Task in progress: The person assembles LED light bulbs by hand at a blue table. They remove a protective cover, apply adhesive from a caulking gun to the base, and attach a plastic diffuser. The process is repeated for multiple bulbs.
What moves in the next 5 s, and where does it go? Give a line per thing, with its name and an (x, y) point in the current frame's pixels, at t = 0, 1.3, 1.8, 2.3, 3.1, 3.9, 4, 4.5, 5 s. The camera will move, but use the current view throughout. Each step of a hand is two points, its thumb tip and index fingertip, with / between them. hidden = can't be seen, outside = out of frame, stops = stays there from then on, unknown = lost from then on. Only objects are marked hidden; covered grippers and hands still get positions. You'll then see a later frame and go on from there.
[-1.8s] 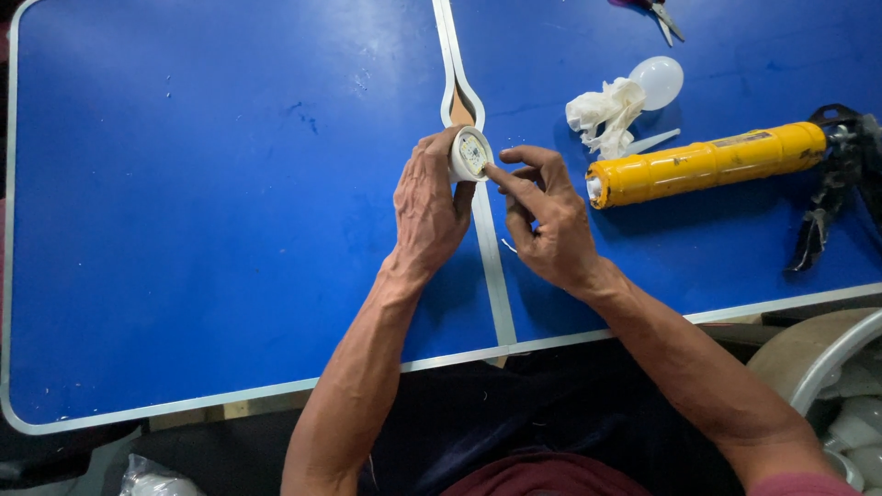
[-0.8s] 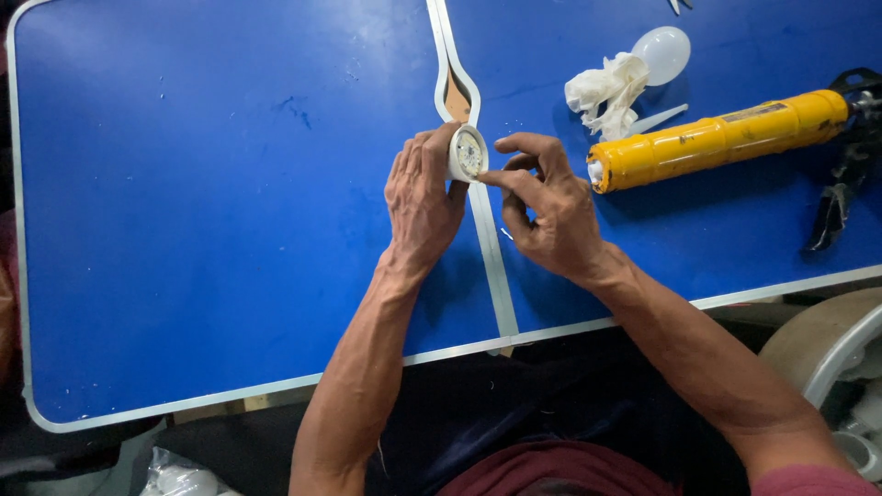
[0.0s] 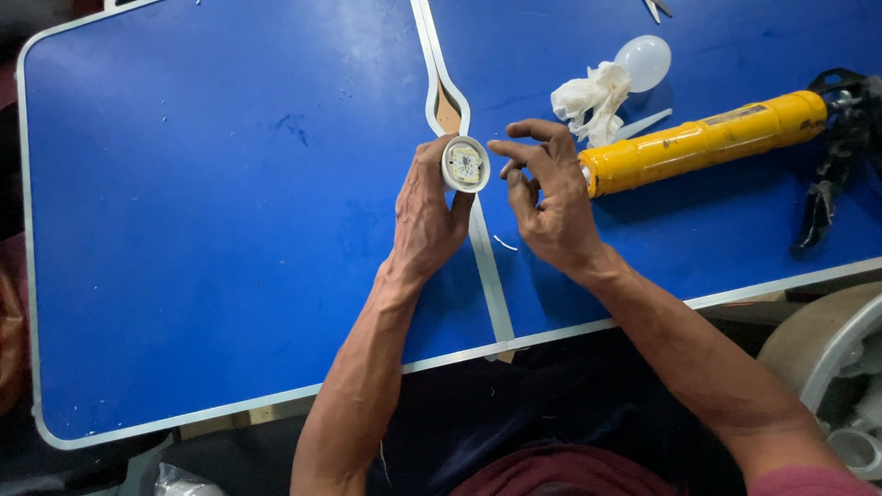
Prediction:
white LED bulb base: (464, 164) (457, 164) (456, 161) (462, 157) (461, 153) (430, 160) (431, 161) (438, 153) (432, 150)
left hand: (476, 174)/(462, 133) (464, 173)/(444, 125) (457, 173)/(435, 131) (470, 169)/(443, 129) (471, 171)/(440, 126) (442, 175)/(411, 131) (445, 177)/(414, 131) (443, 169)/(419, 123) (437, 163)/(414, 118)
right hand: (518, 168)/(488, 149) (498, 195)/(467, 179) (553, 180)/(534, 142) (604, 204)/(577, 170) (604, 180)/(586, 169) (473, 182)/(447, 161) (475, 184)/(449, 163) (478, 184)/(447, 169) (472, 185)/(439, 168)

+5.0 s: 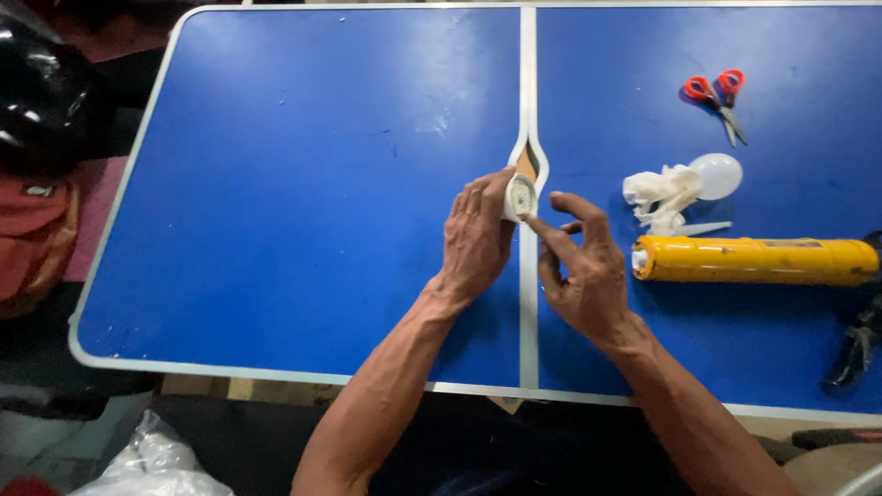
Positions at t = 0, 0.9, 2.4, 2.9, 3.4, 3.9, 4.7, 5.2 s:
white LED bulb base: (518, 198) (518, 204) (524, 202) (514, 204) (512, 201) (508, 196) (533, 209) (518, 218)
left hand: (517, 211)/(513, 168) (519, 210)/(513, 177) (522, 215)/(516, 162) (515, 210)/(507, 183) (508, 207)/(503, 184) (511, 206)/(500, 178) (546, 226)/(541, 209) (505, 202)/(531, 210)
right hand: (548, 240)/(526, 216) (550, 242)/(536, 211) (553, 232)/(540, 203) (539, 247)/(521, 224) (546, 243)/(528, 217) (541, 244)/(530, 205) (591, 219)/(567, 188) (594, 222)/(557, 193)

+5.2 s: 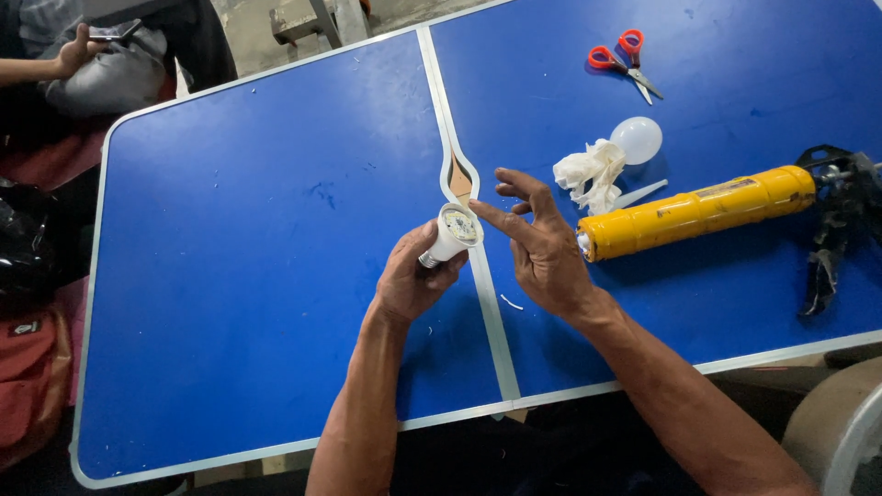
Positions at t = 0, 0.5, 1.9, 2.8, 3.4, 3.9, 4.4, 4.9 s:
white LED bulb base: (452, 234) (451, 242) (459, 224) (448, 221) (436, 217) stops
left hand: (433, 223)/(464, 222) (435, 221)/(466, 235) (471, 235)/(461, 206) (460, 232)/(434, 196) (447, 229)/(417, 190) (444, 227)/(428, 200) (445, 225)/(418, 197) (452, 233)/(435, 205)
right hand: (517, 221)/(469, 206) (511, 220)/(462, 223) (521, 235)/(485, 234) (504, 236)/(474, 204) (502, 243)/(464, 224) (501, 249)/(463, 243) (526, 211)/(496, 184) (626, 158)/(593, 109)

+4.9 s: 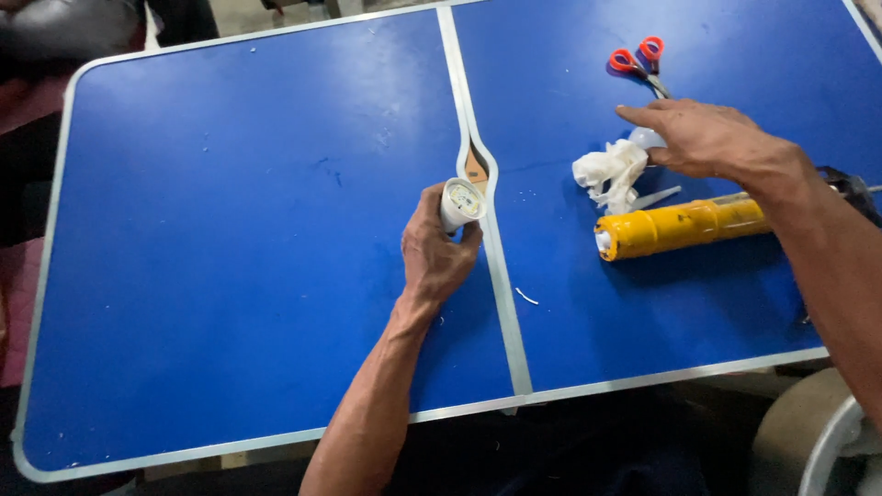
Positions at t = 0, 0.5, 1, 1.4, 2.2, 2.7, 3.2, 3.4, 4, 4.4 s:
white LED bulb base: (460, 204) (447, 224) (435, 241) (437, 245) (459, 256) (467, 263) (470, 269) (472, 268) (467, 266) (459, 262)
translucent plastic diffuser dome: (648, 139) (490, 196) (461, 229) (460, 232) (474, 247) (479, 254) (480, 261) (480, 258) (472, 255) (467, 248)
left hand: (473, 220)/(459, 189) (456, 245)/(446, 213) (451, 263)/(442, 233) (451, 268)/(442, 233) (462, 270)/(458, 239) (463, 271)/(455, 257) (456, 276)/(456, 264) (463, 281)/(456, 262) (453, 276)/(450, 261) (455, 272)/(450, 247)
right hand: (649, 160)/(619, 108) (494, 221)/(496, 129) (466, 254)/(458, 171) (467, 257)/(456, 177) (483, 224)/(455, 186) (485, 233)/(457, 197) (485, 242)/(453, 205) (488, 240)/(453, 205) (481, 238)/(448, 199) (472, 226)/(450, 176)

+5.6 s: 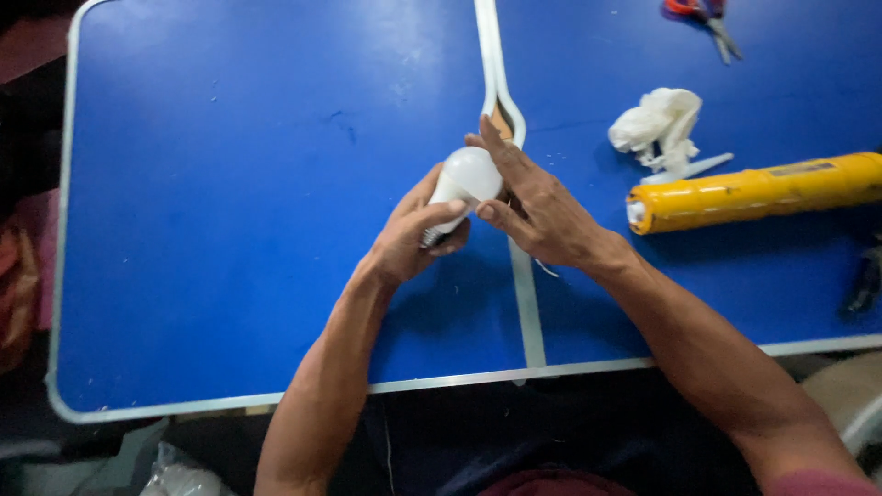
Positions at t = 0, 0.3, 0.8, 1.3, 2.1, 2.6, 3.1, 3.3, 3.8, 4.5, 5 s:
white LED bulb base: (446, 212) (441, 204) (441, 203) (452, 242) (436, 225) (450, 232) (457, 233) (451, 227) (469, 242) (506, 300) (528, 370)
crumpled white tissue: (657, 128) (657, 128) (544, 156) (432, 219) (468, 205) (460, 189) (456, 181) (468, 194) (471, 203) (551, 288) (587, 349)
left hand: (462, 206)/(473, 158) (446, 183)/(466, 152) (439, 167)/(459, 152) (443, 167)/(473, 173) (444, 191)/(466, 190) (455, 191)/(474, 214) (456, 182)/(478, 211) (445, 174)/(484, 214) (467, 189)/(491, 231) (500, 248)/(536, 280) (548, 385)/(534, 330)
right hand: (477, 200)/(487, 114) (578, 119)/(607, 55) (527, 135)/(518, 101) (429, 225)/(410, 191) (453, 245)/(430, 208) (452, 203)/(438, 173) (455, 197)/(439, 165) (465, 234)/(438, 200) (465, 228)/(442, 191) (538, 342)/(513, 295) (555, 364)/(552, 335)

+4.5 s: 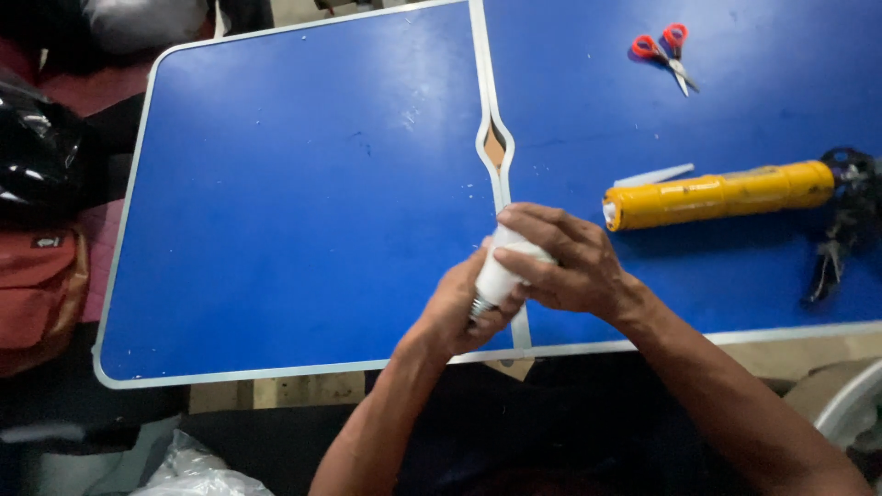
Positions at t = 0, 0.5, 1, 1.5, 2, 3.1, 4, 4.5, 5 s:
white LED bulb base: (493, 282) (514, 348) (519, 344) (522, 338) (498, 340) (295, 462) hidden hidden hidden
translucent plastic diffuser dome: hidden hidden hidden hidden (514, 303) (268, 419) hidden hidden hidden
crumpled white tissue: (517, 244) (495, 302) (500, 294) (512, 268) (492, 246) hidden hidden hidden (447, 164)
left hand: (489, 236)/(520, 266) (532, 364)/(520, 312) (506, 297)/(527, 330) (498, 278)/(544, 327) (482, 281)/(549, 312) (231, 438)/(264, 389) outside unknown
right hand: (509, 293)/(488, 254) (528, 321)/(524, 295) (535, 295)/(512, 282) (543, 274)/(523, 243) (536, 244)/(506, 233) (457, 291)/(445, 286) (482, 294)/(469, 285) (695, 294)/(722, 284) outside

